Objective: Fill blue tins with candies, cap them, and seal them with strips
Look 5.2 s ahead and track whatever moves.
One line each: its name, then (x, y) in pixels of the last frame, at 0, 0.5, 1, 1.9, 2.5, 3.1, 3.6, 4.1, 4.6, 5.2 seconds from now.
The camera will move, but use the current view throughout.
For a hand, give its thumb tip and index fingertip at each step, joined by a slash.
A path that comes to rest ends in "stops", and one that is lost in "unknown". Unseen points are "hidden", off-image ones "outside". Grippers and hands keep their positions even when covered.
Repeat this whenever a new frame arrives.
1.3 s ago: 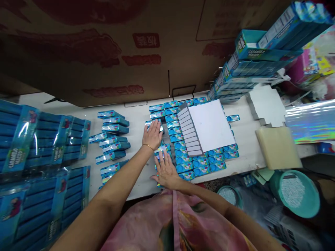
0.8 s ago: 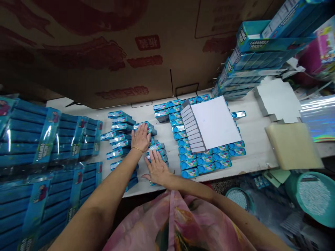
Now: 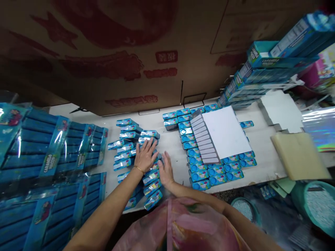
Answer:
white backing sheet: (220, 135) (220, 135) (220, 135) (272, 184) outside outside stops
row of blue tins: (152, 181) (151, 169) (151, 174) (151, 169) stops
few blue tins: (170, 121) (164, 118) (184, 114) stops
holographic sealing strip: hidden hidden hidden hidden hidden hidden outside (228, 223) (224, 217) (228, 212)
left hand: (157, 153)/(156, 141) (157, 189)/(161, 172) (145, 192)/(160, 182) (294, 188)/(291, 179) outside (265, 181)/(267, 183) (217, 194)/(211, 190) (194, 189)/(191, 187) (193, 184)/(191, 182) (194, 195)/(194, 182)
right hand: (159, 159)/(163, 149) (164, 121)/(159, 110) (181, 117)/(184, 102) (318, 190)/(303, 183) outside (305, 192)/(294, 191) (228, 190)/(227, 189) (205, 184)/(204, 185) (207, 183)/(204, 178) (210, 194)/(205, 188)

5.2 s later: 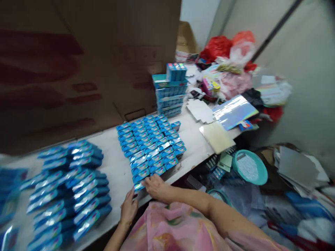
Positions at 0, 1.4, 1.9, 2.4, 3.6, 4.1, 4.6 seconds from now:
holographic sticker sheet: hidden hidden hidden (234, 108) (216, 116) (217, 130) (148, 163)
holographic sealing strip: (139, 187) hidden hidden hidden (145, 182) stops
right hand: (148, 188)/(144, 186) (247, 109)/(253, 107) (253, 107)/(253, 106) (252, 101)/(250, 100) (229, 100)/(229, 99) (198, 119)/(193, 119) (161, 145)/(164, 141)

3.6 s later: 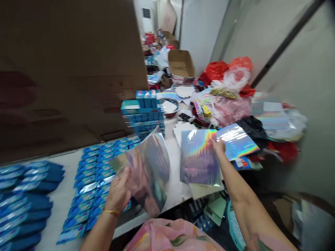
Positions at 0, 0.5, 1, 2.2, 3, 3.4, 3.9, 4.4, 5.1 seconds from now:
holographic sticker sheet: (147, 171) (127, 202) (53, 228) (126, 194) (124, 188) (121, 186) (121, 181) (118, 182) (118, 182)
holographic sealing strip: hidden hidden hidden hidden hidden hidden (77, 176) (70, 168) (84, 151)
left hand: (130, 169)/(134, 166) (96, 195)/(102, 181) outside (76, 177)/(80, 179) (75, 178)/(78, 179) (79, 175)/(81, 176) (75, 174)/(76, 178) (64, 170)/(73, 170) (72, 154)/(72, 150)
right hand: (207, 134)/(208, 132) (108, 178)/(109, 174) (22, 222)/(52, 206) (125, 155)/(131, 156) (80, 181)/(79, 180) (70, 179)/(72, 181) (75, 176)/(76, 176) (67, 162)/(69, 164) (85, 148)/(87, 151)

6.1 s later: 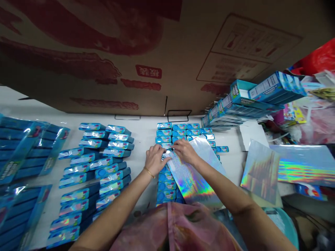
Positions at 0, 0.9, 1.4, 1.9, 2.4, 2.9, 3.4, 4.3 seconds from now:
holographic sticker sheet: (196, 171) (199, 170) (199, 170) (199, 170) (200, 174) stops
holographic sealing strip: (170, 150) (170, 145) (160, 134) (161, 132) (164, 133) stops
holographic sealing strip: hidden hidden hidden hidden hidden (175, 155) (174, 148) (159, 142)
left hand: (168, 155)/(166, 150) (160, 144)/(164, 144) (155, 132)/(151, 129) (156, 136)/(157, 130) (170, 159)/(168, 153) (171, 158)/(169, 157) (161, 148)/(166, 147) (153, 139)/(151, 136)
right hand: (174, 149)/(169, 146) (177, 141)/(176, 143) (167, 131)/(166, 133) (167, 136)/(163, 131) (176, 153)/(171, 149) (181, 160)/(178, 159) (182, 145)/(182, 147) (163, 140)/(164, 142)

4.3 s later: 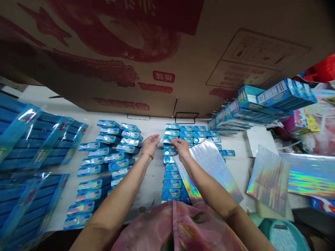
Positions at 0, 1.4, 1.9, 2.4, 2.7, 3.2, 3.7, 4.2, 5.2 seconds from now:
holographic sticker sheet: (208, 172) (189, 163) (198, 171) (209, 180) (217, 187) (217, 187) (217, 187) (217, 187) (219, 196)
holographic sealing strip: hidden hidden hidden hidden (173, 168) (166, 151) (168, 147) (168, 147) (172, 147)
left hand: (162, 138)/(159, 135) (185, 163)/(181, 156) unknown
right hand: (171, 140)/(171, 141) (196, 158)/(191, 159) unknown

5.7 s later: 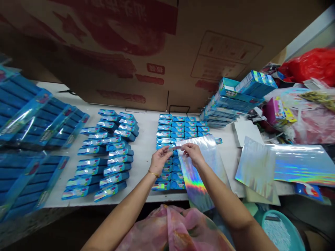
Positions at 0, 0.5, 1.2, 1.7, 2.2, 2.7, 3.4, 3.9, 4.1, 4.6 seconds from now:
holographic sealing strip: (177, 148) (157, 141) (162, 141) stops
holographic sealing strip: hidden hidden hidden hidden hidden (205, 145) (160, 152) (161, 153) (161, 154) (163, 147)
left hand: (171, 151)/(170, 146) (154, 140)/(151, 137) (153, 146)/(158, 140) (192, 150)/(190, 140) (193, 147)/(189, 138) (193, 144)/(191, 138) (155, 153)/(152, 148) (158, 152)/(155, 148) (156, 154)/(158, 151) (183, 147)/(182, 141)
right hand: (182, 146)/(182, 148) (165, 139)/(164, 141) (169, 145)/(165, 141) (198, 140)/(195, 136) (195, 142)/(192, 137) (207, 145)/(205, 145) (167, 151)/(166, 154) (168, 152)/(168, 154) (169, 155)/(166, 151) (202, 145)/(197, 141)

